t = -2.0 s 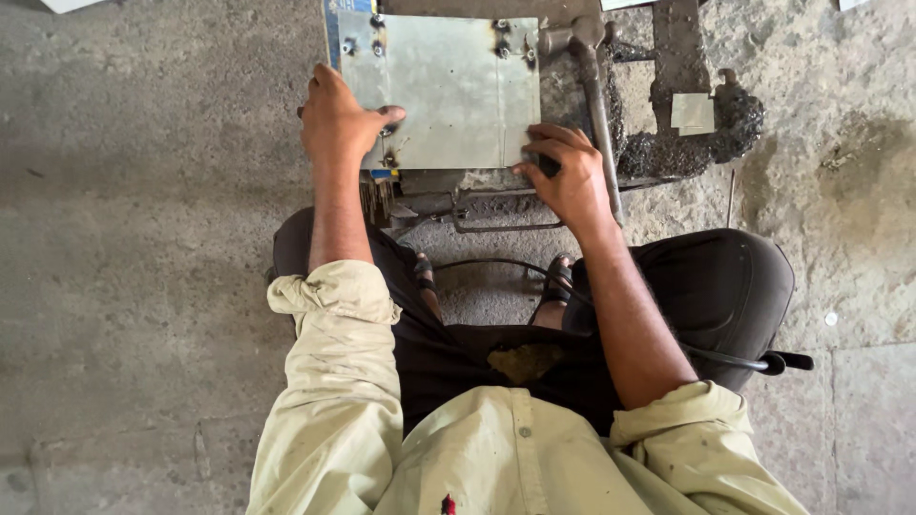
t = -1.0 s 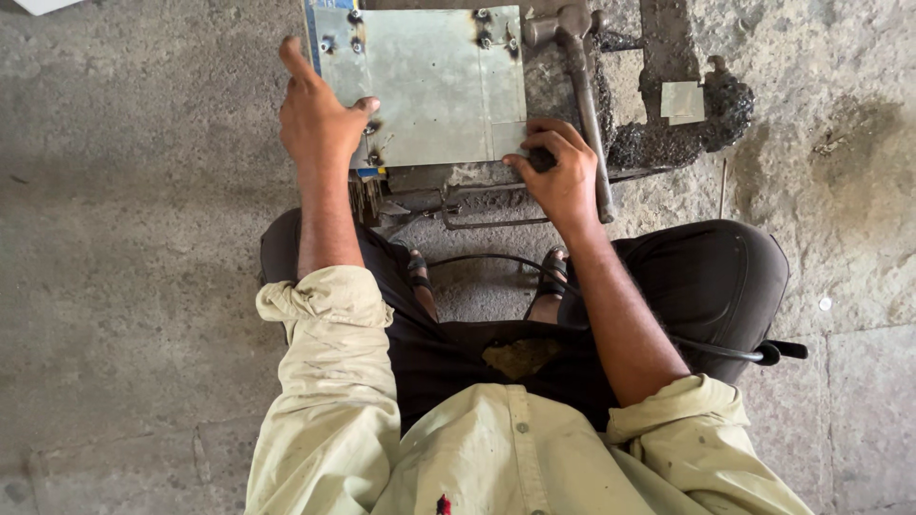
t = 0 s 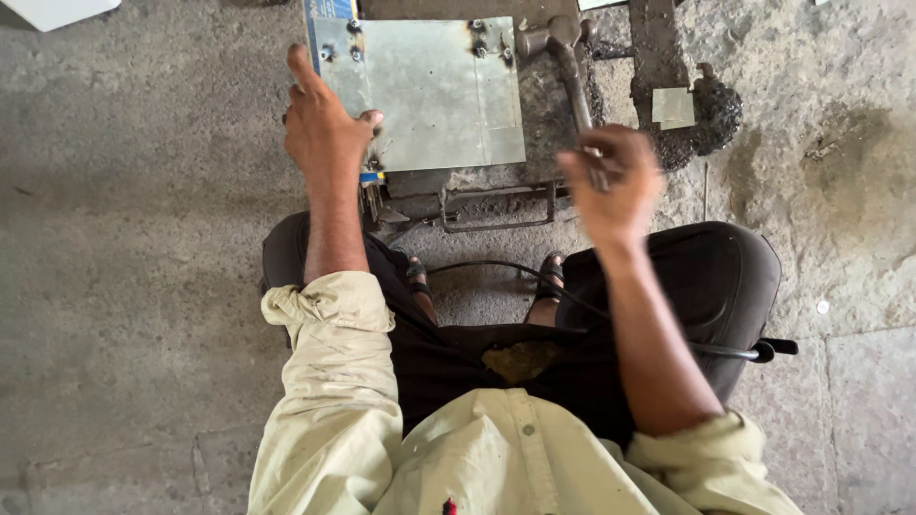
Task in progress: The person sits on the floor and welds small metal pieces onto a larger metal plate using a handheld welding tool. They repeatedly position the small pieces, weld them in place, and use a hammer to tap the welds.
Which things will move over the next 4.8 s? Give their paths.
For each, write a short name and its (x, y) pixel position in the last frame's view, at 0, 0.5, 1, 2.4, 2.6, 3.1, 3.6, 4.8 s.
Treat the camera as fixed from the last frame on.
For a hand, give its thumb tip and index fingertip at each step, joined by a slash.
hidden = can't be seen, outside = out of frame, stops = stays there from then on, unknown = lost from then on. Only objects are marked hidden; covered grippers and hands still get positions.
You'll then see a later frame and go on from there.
black welding electrode holder with rod: (773, 349) (773, 349) (770, 359) (862, 337) (860, 330) (845, 324) (839, 333) (673, 372)
left hand: (377, 113)/(297, 47) (375, 111)/(294, 41) (375, 108)/(291, 36) (359, 87)/(282, 34) (357, 85)/(278, 34) (352, 81)/(277, 32) stops
right hand: (569, 157)/(592, 139) (817, 344)/(766, 376) (767, 332)/(754, 315) (767, 315)/(883, 306) (755, 304)/(864, 289) (730, 288)/(844, 277) (723, 300)/(834, 294) (591, 356)/(687, 299)

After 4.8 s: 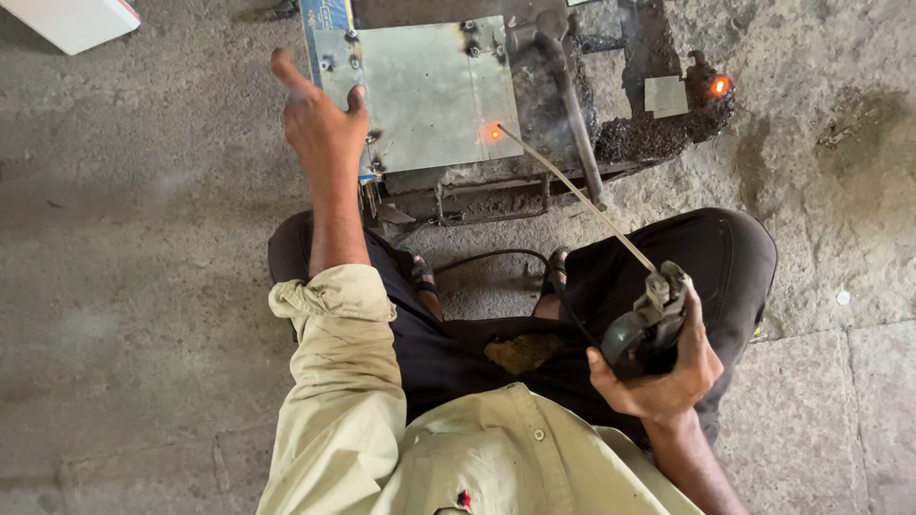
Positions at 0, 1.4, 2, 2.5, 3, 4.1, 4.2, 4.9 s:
black welding electrode holder with rod: (647, 328) (628, 315) (636, 318) (629, 314) (628, 311) (854, 342) (851, 342) (769, 345)
left hand: (357, 92)/(288, 51) (359, 91)/(293, 53) (358, 90)/(289, 53) (359, 94)/(293, 54) (358, 92)/(293, 53) (360, 97)/(289, 55) (361, 95)/(290, 54) (356, 75)/(336, 68)
right hand: (598, 346)/(692, 283) (584, 334)/(672, 267) (583, 338)/(679, 272) (582, 334)/(672, 265) (581, 333)/(673, 265) (900, 348)/(875, 314) (894, 358)/(860, 322) (784, 335)/(739, 336)

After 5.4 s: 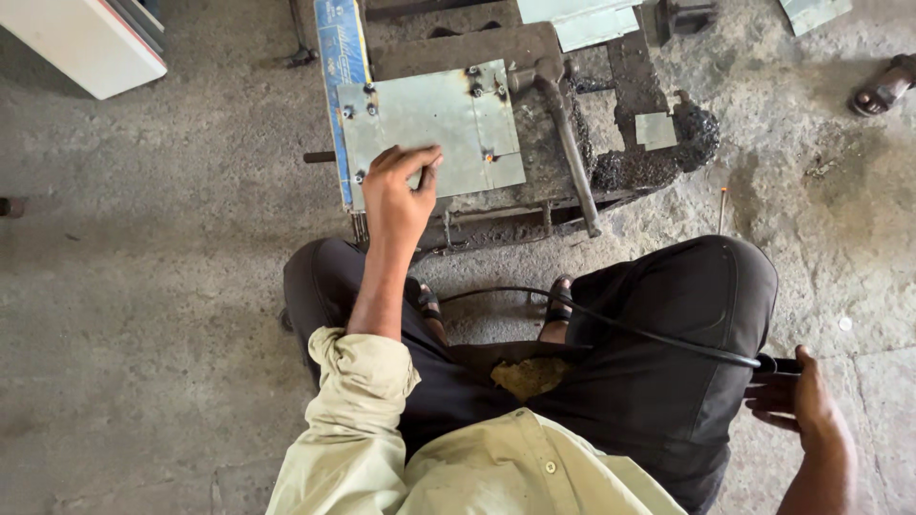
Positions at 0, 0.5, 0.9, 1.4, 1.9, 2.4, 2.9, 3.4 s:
metal-handled hammer: (565, 136) (565, 136) (569, 159) (548, 219) (470, 178) (543, 86) (619, 93) (709, 101)
left hand: (436, 158)/(436, 148) (416, 146)/(415, 139) (392, 143)/(389, 130) (457, 175)/(437, 126) (422, 187)/(407, 188) (517, 100)/(500, 82) (631, 59)/(615, 98) (628, 95)/(601, 122)
right hand: (801, 353)/(755, 375) (692, 246)/(696, 232) (588, 230)/(599, 225) (553, 301)/(555, 294) (579, 234)/(584, 213) (588, 239)/(588, 225) (583, 247)/(582, 234) (755, 340)/(748, 340)

